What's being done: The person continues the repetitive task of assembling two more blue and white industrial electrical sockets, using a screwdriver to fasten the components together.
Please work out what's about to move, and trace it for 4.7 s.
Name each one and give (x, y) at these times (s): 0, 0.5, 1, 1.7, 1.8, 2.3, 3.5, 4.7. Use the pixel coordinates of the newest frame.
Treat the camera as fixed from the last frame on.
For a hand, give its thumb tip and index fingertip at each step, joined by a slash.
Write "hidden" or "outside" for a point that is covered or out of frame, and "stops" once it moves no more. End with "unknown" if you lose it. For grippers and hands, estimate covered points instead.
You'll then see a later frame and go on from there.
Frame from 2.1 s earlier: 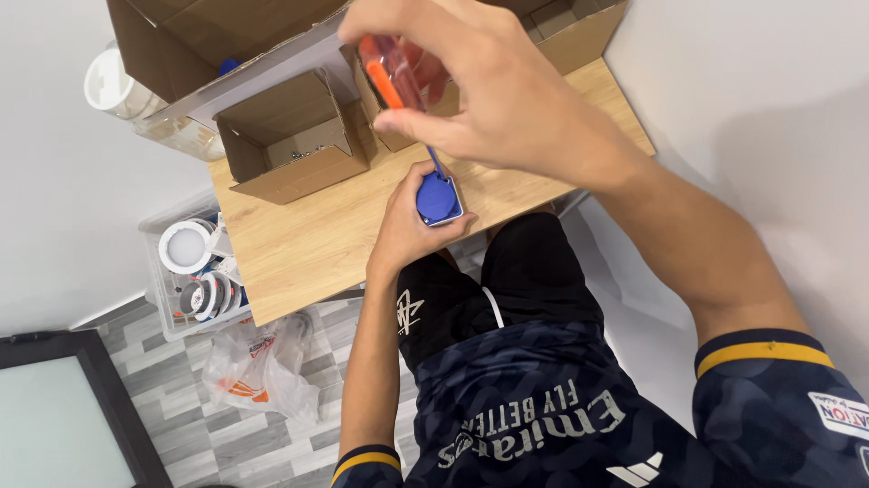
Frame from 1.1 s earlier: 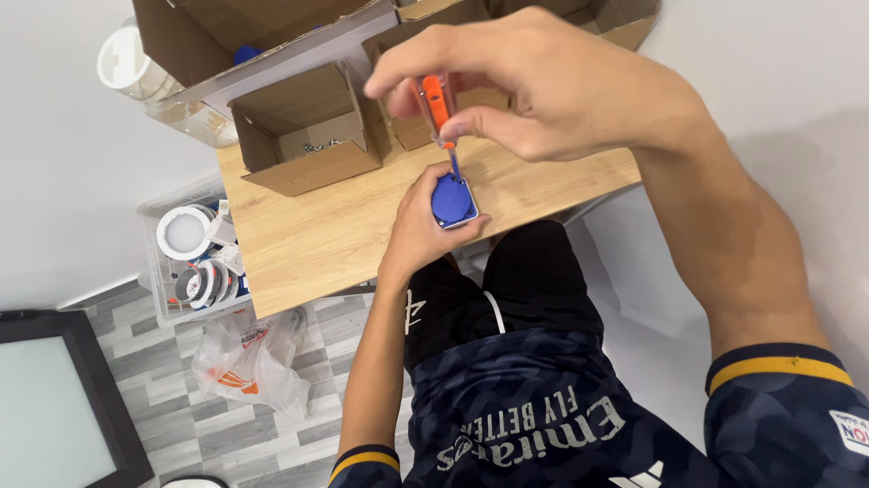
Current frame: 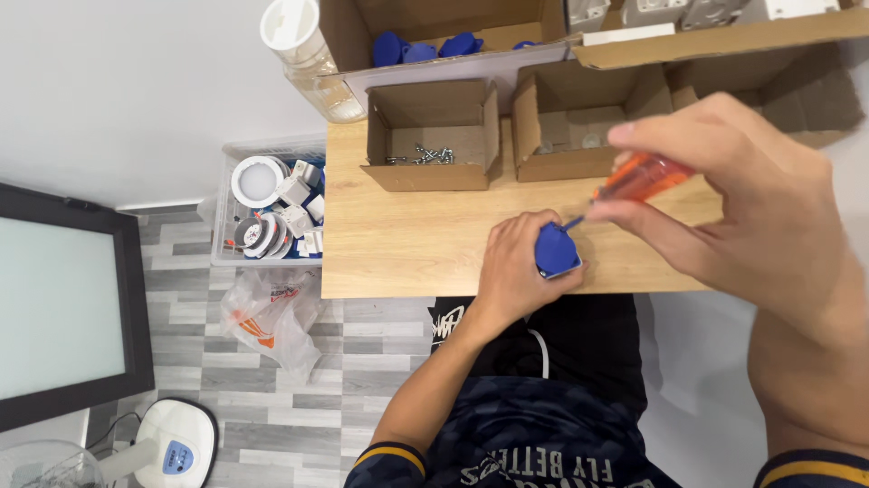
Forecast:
orange-handled screwdriver: (622, 188) (644, 243) (740, 273) (532, 132) (532, 134) (589, 151) (661, 324) (612, 348)
small silver screw: hidden hidden hidden (435, 130) (437, 133) (459, 111) (517, 275) (488, 287)
left hand: (585, 276)/(562, 232) (584, 276)/(561, 234) (584, 254)/(557, 224) (583, 246)/(553, 218) (584, 247)/(553, 218) (595, 272)/(564, 220) (516, 290)/(522, 275) (483, 291)/(489, 288)
right hand: (591, 215)/(621, 151) (668, 256)/(637, 238) (777, 279)/(720, 246) (551, 153)/(585, 139) (552, 157)/(587, 144) (620, 183)/(690, 169) (708, 350)/(749, 346) (637, 371)/(659, 376)

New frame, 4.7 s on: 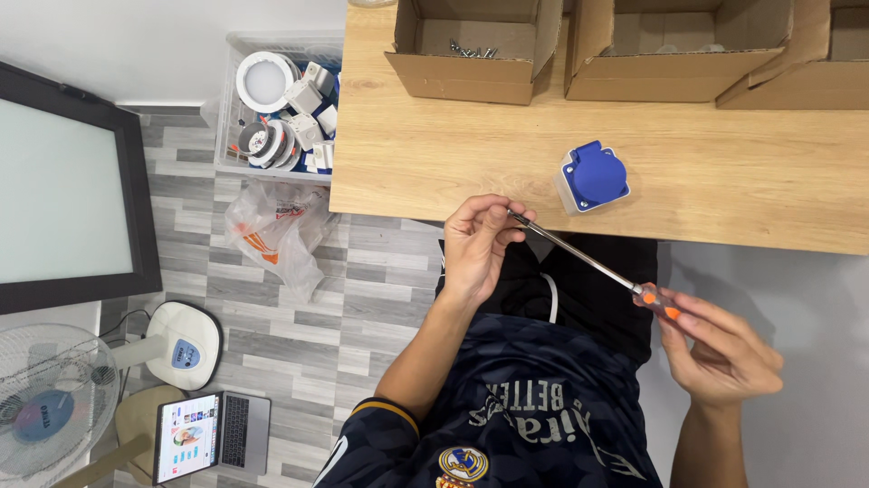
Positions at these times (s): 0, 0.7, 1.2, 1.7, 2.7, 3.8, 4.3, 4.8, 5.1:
orange-handled screwdriver: (635, 289) (654, 294) (718, 292) (808, 323) (784, 115) (783, 151) (763, 104) (770, 119) (772, 99)
small silver screw: (509, 211) (509, 219) (551, 273) (640, 327) (645, 191) (643, 191) (633, 183) stops
left hand: (505, 214)/(511, 211) (507, 229)/(506, 224) (551, 288)/(551, 282) (636, 347)/(646, 319) (636, 199)/(638, 177) (642, 194)/(631, 175) stops
right hand: (658, 315)/(683, 321) (707, 332)/(706, 314) (761, 319)/(833, 297) (861, 353)/(837, 272) (789, 136)/outside (820, 172)/(800, 54) (722, 61)/(814, 42) (790, 142)/(782, 22) (706, 145)/(802, 17)

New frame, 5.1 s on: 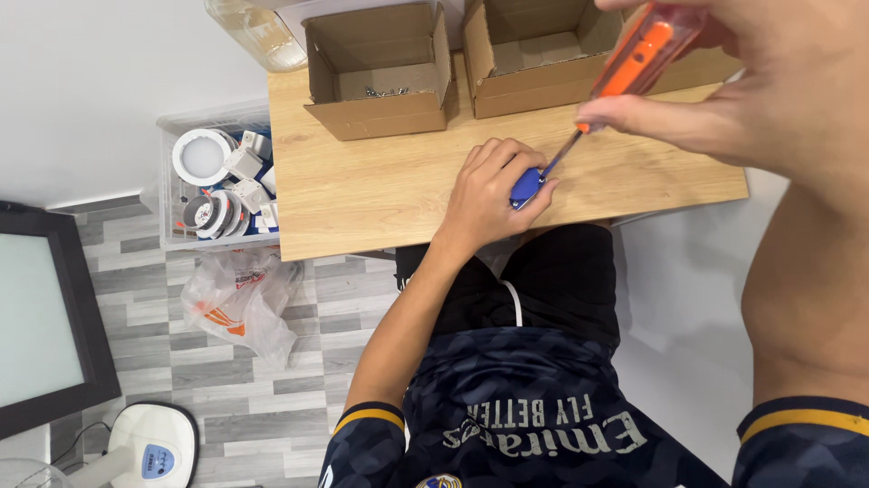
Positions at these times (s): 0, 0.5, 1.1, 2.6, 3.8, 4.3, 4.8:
right hand: (580, 133)/(613, 28) (556, 81)/(635, 21) (592, 136)/(623, 36) (540, 96)/(646, 55) (547, 83)/(637, 41) (617, 122)/(582, 20) (541, 92)/(644, 53)

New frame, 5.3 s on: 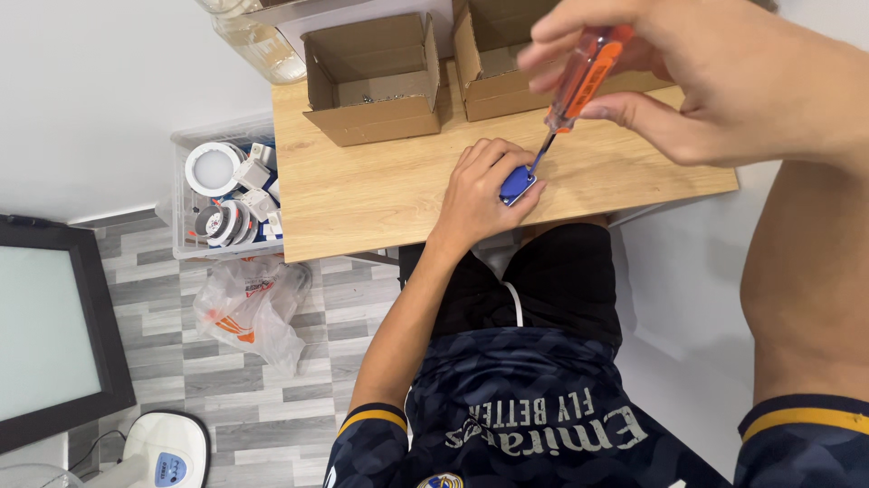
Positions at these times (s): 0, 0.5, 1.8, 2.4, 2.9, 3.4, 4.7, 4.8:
orange-handled screwdriver: (570, 98) (566, 92) (613, 73) (674, 84) (701, 91) (669, 115) (582, 167) (583, 164)
blue and white industrial socket: (515, 186) (516, 186) (500, 185) (498, 183) (486, 187) (475, 189) (460, 181) (462, 180)
left hand: (545, 188)/(533, 170) (545, 187)/(533, 169) (527, 214)/(495, 162) (526, 229)/(489, 162) (513, 220)/(479, 165) (516, 226)/(476, 166) (495, 210)/(459, 158) (496, 212)/(459, 160)
right hand: (595, 106)/(546, 52) (547, 118)/(546, 29) (588, 85)/(577, 101) (675, 86)/(629, 81) (755, 77)/(685, 79) (680, 96)/(639, 128) (558, 178)/(563, 161) (556, 172)/(563, 156)

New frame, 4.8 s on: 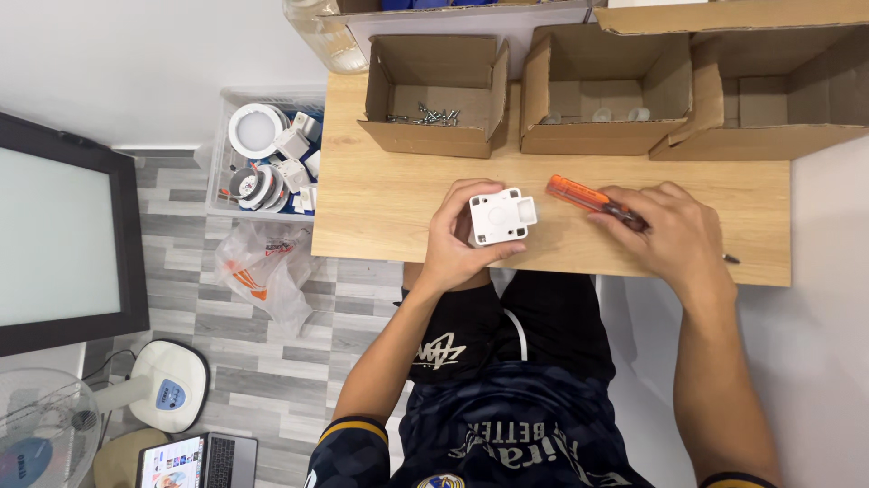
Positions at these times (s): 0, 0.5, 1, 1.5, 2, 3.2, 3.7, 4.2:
orange-handled screwdriver: (627, 217) (633, 201) (655, 204) (629, 194) stops
blue and white industrial socket: (500, 217) (512, 217) (553, 191) (599, 81) outside outside outside outside
left hand: (527, 256)/(501, 196) (529, 257)/(496, 196) (558, 234)/(550, 160) (594, 143)/(624, 26) (688, 16)/outside (633, 2)/outside (631, 40)/outside outside
right hand: (598, 219)/(609, 204) (604, 207)/(610, 188) (605, 207)/(612, 187) (693, 126)/(690, 78) (670, 52)/outside (679, 24)/outside (617, 44)/outside (670, 71)/outside

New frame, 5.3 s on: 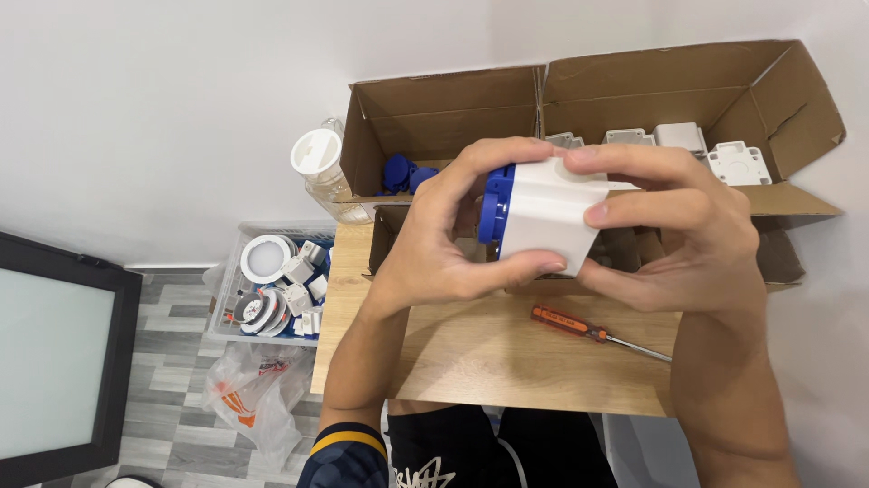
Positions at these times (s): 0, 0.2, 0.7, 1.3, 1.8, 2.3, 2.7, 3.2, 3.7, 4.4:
blue and white industrial socket: (540, 214) (543, 211) (541, 205) (547, 205) (536, 198) (474, 219) (198, 217) (269, 287) hidden hidden
left hand: (563, 268)/(547, 159) (567, 267)/(545, 161) (554, 228)/(555, 178) (565, 246)/(525, 188) (520, 225)/(544, 220) (494, 258)/(450, 185) (253, 234)/(167, 199) (297, 287)/(269, 266) (256, 229)/(245, 227) (488, 201)/(470, 158)
right hand: (565, 247)/(605, 221) (561, 280)/(613, 211) (578, 231)/(586, 189) (597, 257)/(619, 178) (564, 248)/(581, 155) (544, 264)/(548, 183) (594, 275)/(584, 239) (602, 271)/(602, 212) unknown

